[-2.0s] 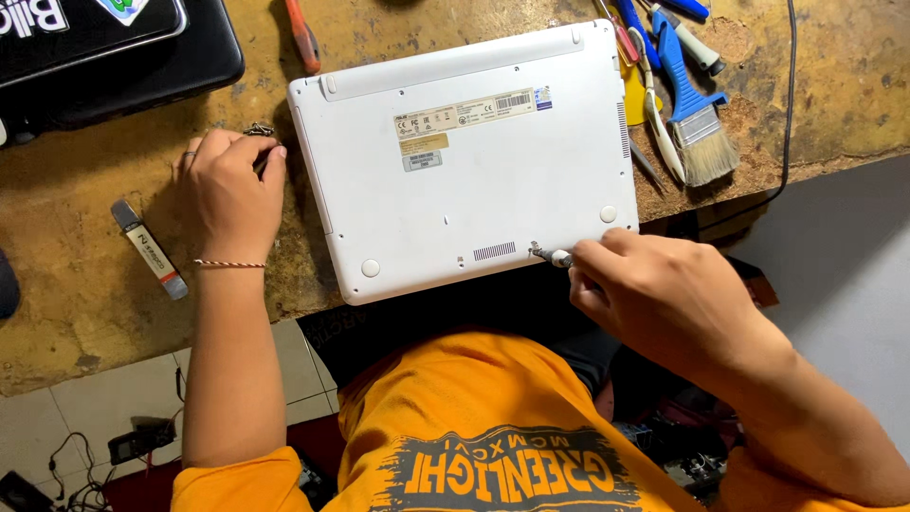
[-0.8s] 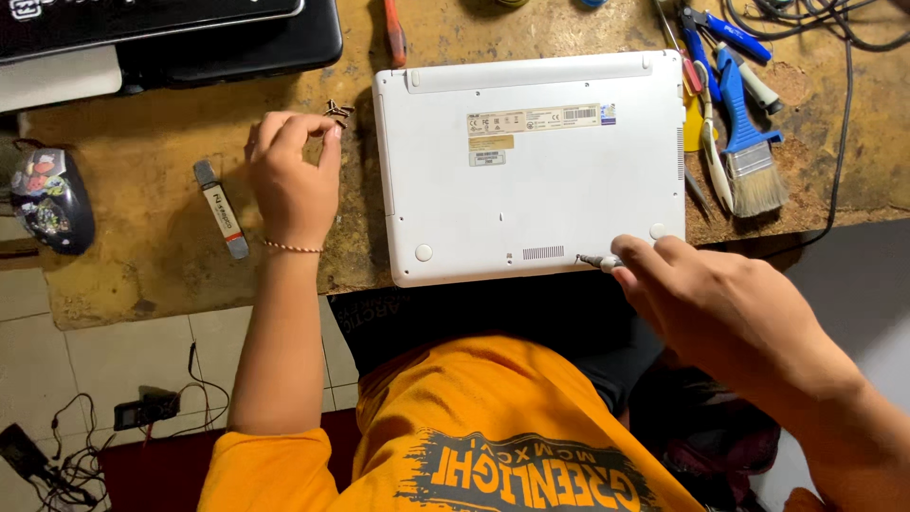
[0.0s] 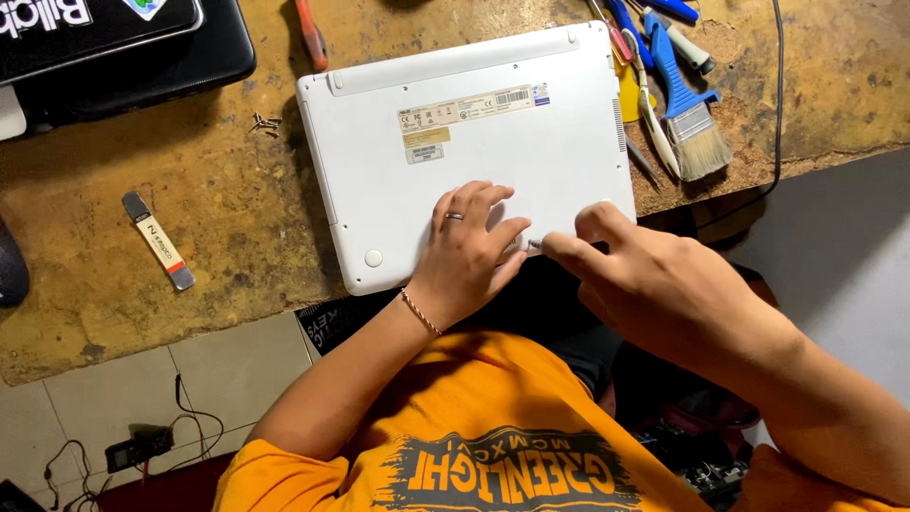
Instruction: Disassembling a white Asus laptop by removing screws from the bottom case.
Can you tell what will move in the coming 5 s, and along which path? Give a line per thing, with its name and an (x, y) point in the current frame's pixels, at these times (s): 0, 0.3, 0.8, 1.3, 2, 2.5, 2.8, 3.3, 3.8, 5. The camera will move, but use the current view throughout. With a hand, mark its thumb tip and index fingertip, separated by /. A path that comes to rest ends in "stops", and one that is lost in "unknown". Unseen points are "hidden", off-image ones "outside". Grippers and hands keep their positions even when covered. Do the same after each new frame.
black and white precision screwdriver: (555, 249) (556, 247) (571, 247) (612, 256) (710, 240) (705, 235) (693, 232) (667, 235) (675, 225) (690, 218)
small laptop screw: hidden hidden (527, 242) (534, 250) (262, 156) (259, 150) hidden hidden hidden hidden
left hand: (519, 252)/(522, 228) (524, 248)/(521, 231) (523, 249)/(521, 232) (532, 245)/(522, 250) (262, 156)/(263, 155) (259, 159)/(261, 150) (262, 152)/(263, 145) (265, 146)/(263, 133) (389, 196)/(371, 158) (510, 284)/(523, 227)
right hand: (601, 275)/(561, 245) (572, 292)/(555, 241) (582, 274)/(581, 239) (623, 272)/(637, 257) (709, 250)/(736, 242) (703, 243)/(726, 235) (693, 245)/(715, 229) (666, 248)/(705, 265) (677, 231)/(722, 248) (704, 251)/(710, 186)

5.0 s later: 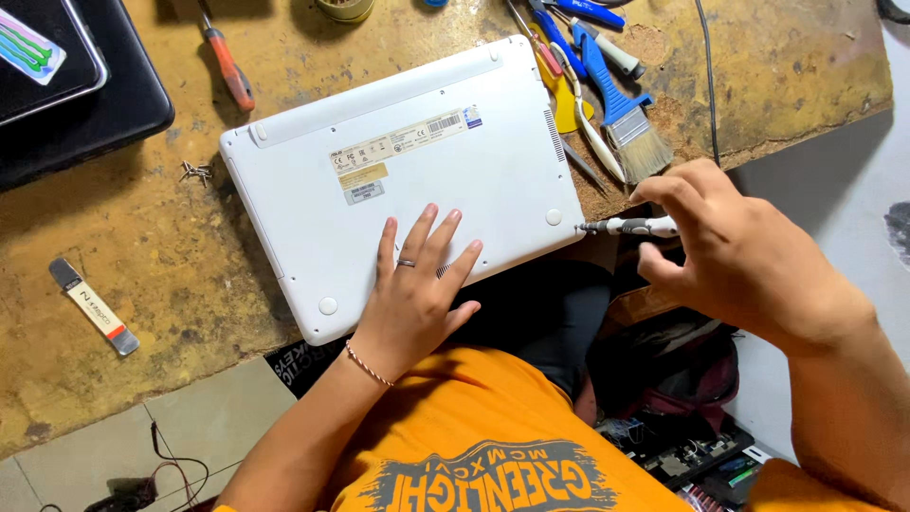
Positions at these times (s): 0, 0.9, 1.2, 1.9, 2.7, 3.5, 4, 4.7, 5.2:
white Asus laptop: (405, 186) (405, 186) (405, 186) (405, 186) (405, 186) (405, 186) (390, 220) (406, 246) (606, 59)
black and white precision screwdriver: (634, 226) (664, 232) (625, 268) (698, 216) (675, 118) (658, 124) (641, 133) stops
small laptop screw: (577, 226) (572, 227) (517, 266) (484, 291) hidden hidden hidden hidden hidden
left hand: (472, 304)/(477, 249) (490, 288)/(491, 254) (509, 276)/(510, 264) (479, 301)/(481, 291) (205, 230)/(202, 222) (204, 212)/(197, 203) (277, 296)/(258, 282) (287, 355)/(246, 294) (350, 289)/(337, 223)
right hand: (652, 256)/(649, 194) (682, 245)/(694, 230) (655, 274)/(670, 258) (732, 216)/(759, 206) (676, 147)/(685, 125) (660, 144)/(673, 128) (426, 333)/(405, 272) (424, 309)/(392, 286) (574, 221)/(662, 199)

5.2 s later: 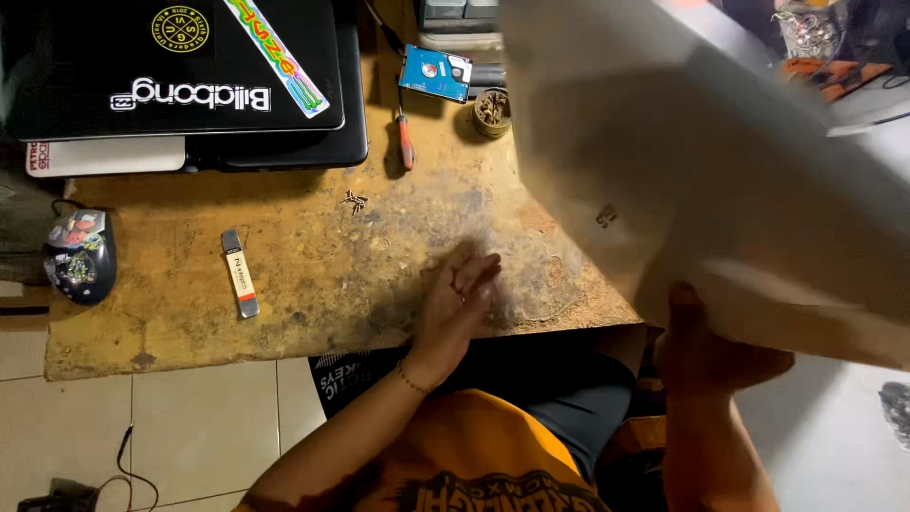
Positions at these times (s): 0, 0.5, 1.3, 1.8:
white Asus laptop: (697, 185) (629, 226) (501, 269) (498, 251)
left hand: (486, 288)/(476, 244) (432, 263)/(413, 241) (414, 259)/(374, 281) (420, 235)/(376, 260)
right hand: (676, 275)/(742, 275) (850, 408)/(768, 278) (600, 287)/(610, 273) (596, 270)/(615, 259)

